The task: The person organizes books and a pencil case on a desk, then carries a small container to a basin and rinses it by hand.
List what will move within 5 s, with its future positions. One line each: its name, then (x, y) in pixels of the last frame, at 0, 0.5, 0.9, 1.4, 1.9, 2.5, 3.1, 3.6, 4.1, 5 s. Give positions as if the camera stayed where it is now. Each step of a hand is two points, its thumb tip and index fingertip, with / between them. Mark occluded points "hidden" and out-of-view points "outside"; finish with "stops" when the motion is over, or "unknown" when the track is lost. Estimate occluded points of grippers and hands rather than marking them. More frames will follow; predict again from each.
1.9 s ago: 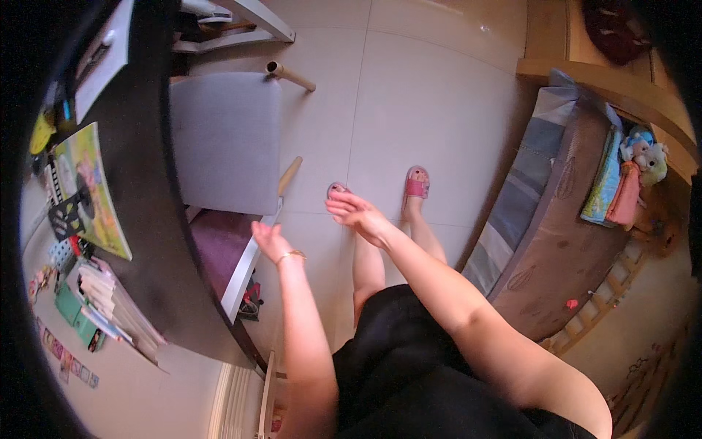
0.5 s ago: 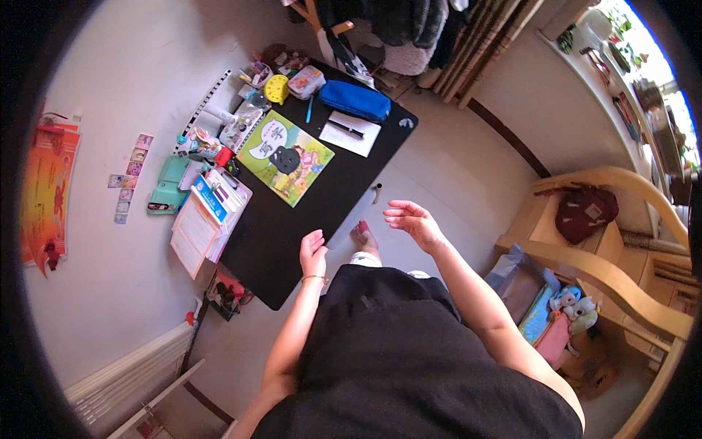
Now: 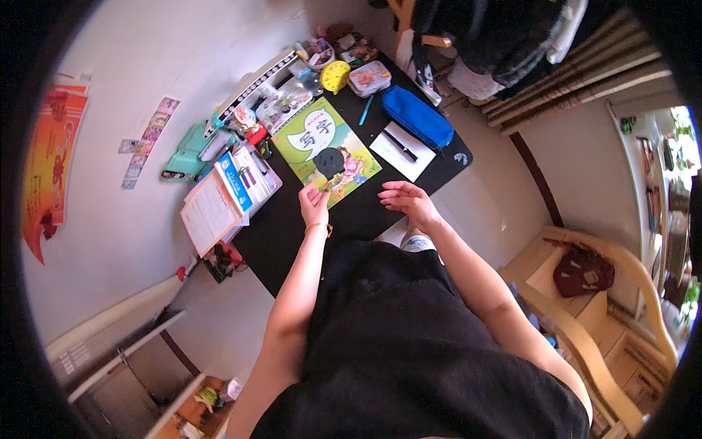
green illustrated workbook: (325, 151) (325, 151) (325, 151) (329, 154) (335, 154) (327, 156) (283, 214) (216, 209) (220, 204) (217, 199)
dark gray flat plastic stand: (328, 162) (329, 162) (335, 168) (288, 204) (286, 197) stops
left hand: (326, 191)/(311, 183) (338, 171)/(326, 167) (347, 176)/(337, 170) (302, 210)/(293, 205) (310, 221)/(296, 224) (338, 196)/(328, 194) (246, 265)/(240, 256) (186, 225)/(173, 222) (225, 207)/(207, 194) (369, 147)/(358, 141)
right hand: (394, 200)/(387, 186) (403, 184)/(392, 176) (373, 176)/(365, 159) (374, 180)/(372, 162) (371, 162)/(379, 146) (368, 163)/(377, 151) (334, 184)/(336, 191) (245, 209)/(244, 212) (277, 215)/(280, 214) (403, 166)/(411, 153)

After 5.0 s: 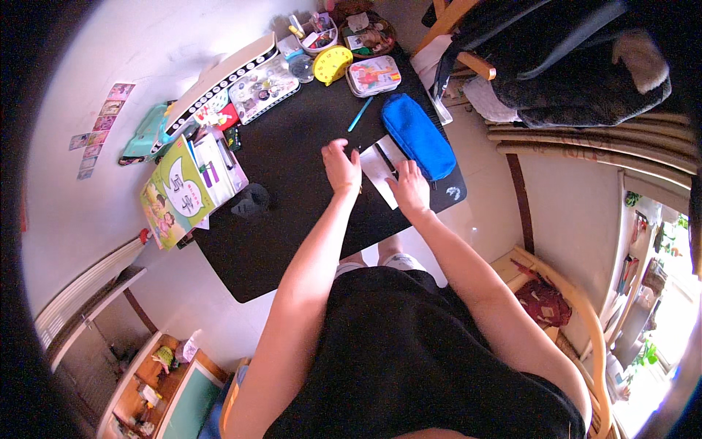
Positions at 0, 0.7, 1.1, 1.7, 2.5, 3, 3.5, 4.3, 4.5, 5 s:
blue pencil case: (418, 136) (418, 136) (418, 136) (415, 132) (405, 148) (350, 192) (344, 204) (329, 202) (331, 202) (323, 198)
light blue pen: (360, 114) (354, 119) (376, 155) hidden hidden (324, 188) hidden hidden hidden hidden
black pen: (386, 159) (384, 155) (393, 161) (437, 157) (444, 148) (394, 172) (363, 177) hidden hidden hidden
left hand: (354, 151)/(343, 142) (350, 133)/(341, 136) (371, 175)/(372, 175) (396, 156)/(390, 147) (378, 167)/(391, 150) (337, 208)/(322, 186) (334, 214)/(309, 192) (337, 213)/(311, 192) (338, 212)/(311, 193) (330, 207)/(304, 191)
right hand: (388, 181)/(400, 169) (386, 171)/(393, 162) (388, 159)/(382, 161) (424, 159)/(433, 158) (431, 155)/(431, 143) (382, 189)/(373, 181) (364, 195)/(365, 179) (353, 212)/(348, 190) (357, 229)/(362, 186) (360, 206)/(349, 188)

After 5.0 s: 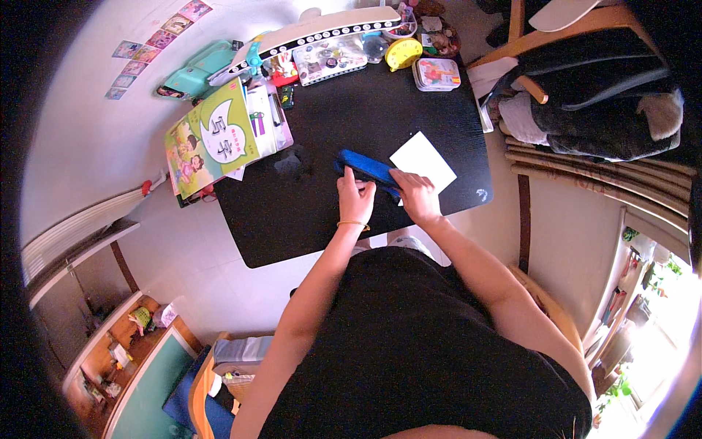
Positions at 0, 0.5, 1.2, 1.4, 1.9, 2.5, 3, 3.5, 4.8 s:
green illustrated workbook: (212, 139) (212, 139) (212, 139) (212, 139) (212, 139) (212, 139) (212, 139) (212, 139) (235, 129)
blue pencil case: (370, 172) (340, 105) (337, 81) stops
white paper note: (423, 161) (423, 161) (423, 161) (423, 161) (420, 165) (416, 169) (338, 173) (212, 149) (227, 126)
stack of books and papers: (263, 121) (263, 121) (263, 121) (263, 121) (263, 121) (263, 121) (263, 121) (263, 121) (244, 147)
left hand: (371, 184)/(348, 163) (337, 108)/(322, 105) (337, 90)/(306, 69) (330, 98)/(304, 77) (363, 172)/(362, 154) (391, 195)/(385, 181) (338, 183)/(298, 171) (206, 164)/(203, 160) (193, 147)/(199, 149)
right hand: (400, 188)/(394, 169) (366, 94)/(357, 89) (364, 74)/(356, 55) (376, 111)/(378, 87) (425, 182)/(448, 160) (430, 176)/(441, 170) (372, 173)/(369, 170) (288, 160)/(287, 148) (271, 134)/(279, 129)

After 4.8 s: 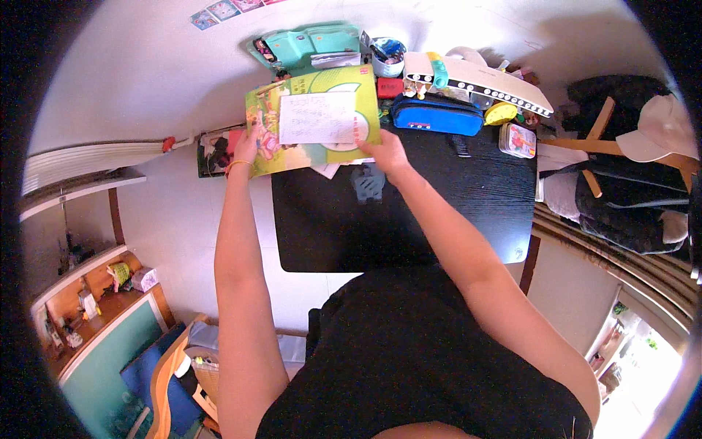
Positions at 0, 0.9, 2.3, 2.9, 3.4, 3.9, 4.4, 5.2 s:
dark gray flat plastic stand: (369, 182) (369, 182) (470, 181) (508, 165) (521, 169) stops
stack of books and papers: (316, 143) (315, 153) (322, 159) stops
left hand: (257, 121)/(258, 126) (319, 163)/(328, 168) (434, 215)/(439, 198) (431, 228)/(435, 219) (426, 234)/(431, 226) (409, 241)/(414, 232) (407, 235)/(412, 228) (393, 239)/(398, 231)
right hand: (357, 142)/(362, 138) (364, 136)/(366, 134) (476, 191)/(478, 190) (511, 175)/(516, 173) (471, 197)/(491, 178) (454, 171)/(467, 149) (458, 151)/(458, 134) (464, 123)/(464, 113)

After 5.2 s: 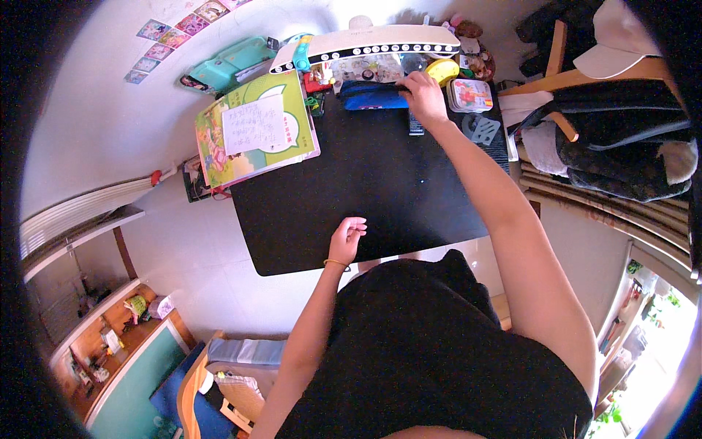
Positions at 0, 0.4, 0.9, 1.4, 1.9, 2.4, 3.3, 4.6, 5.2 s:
small black and green toy car: (316, 104) (316, 104) (320, 101) (337, 115) (354, 129) (388, 132) (388, 132) (368, 137) (326, 100)
left hand: (358, 229)/(362, 221) (354, 230)/(358, 222) (349, 236)/(351, 227) (350, 238)/(352, 229) (343, 223)/(343, 212) (352, 222)/(353, 213) (344, 234)/(346, 226) (351, 231)/(354, 223) (350, 236)/(352, 228)
right hand: (404, 95)/(401, 84) (358, 137)/(348, 120) (317, 119)/(314, 103) (320, 110)/(315, 100) (370, 145)/(361, 131) (357, 149)/(350, 131) (326, 148)/(327, 124) (370, 146)/(377, 130) (335, 111)/(335, 95)

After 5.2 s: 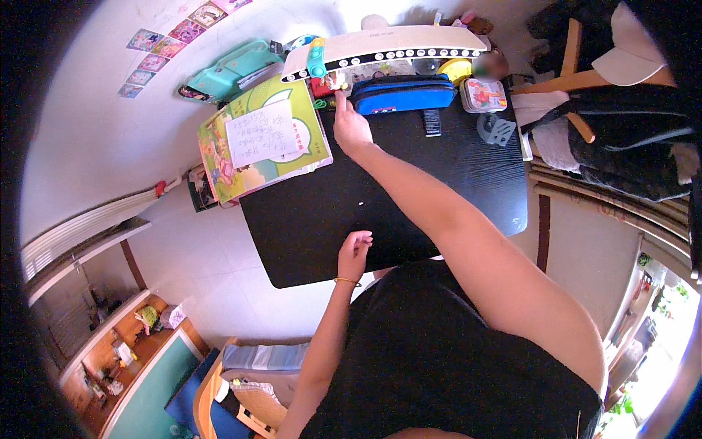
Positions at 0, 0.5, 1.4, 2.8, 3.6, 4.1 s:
blue pencil case: (403, 94) (392, 98) (380, 99) stops
left hand: (366, 243)/(367, 236) (372, 236)/(374, 228) (379, 234)/(382, 227) (366, 253)/(370, 246) (380, 287)/(383, 281) (361, 305)/(364, 298)
right hand: (343, 116)/(342, 99) (414, 96)/(412, 77) (449, 167)/(467, 144) (372, 225)/(370, 197) (408, 224)/(426, 201) (387, 179)/(399, 153)

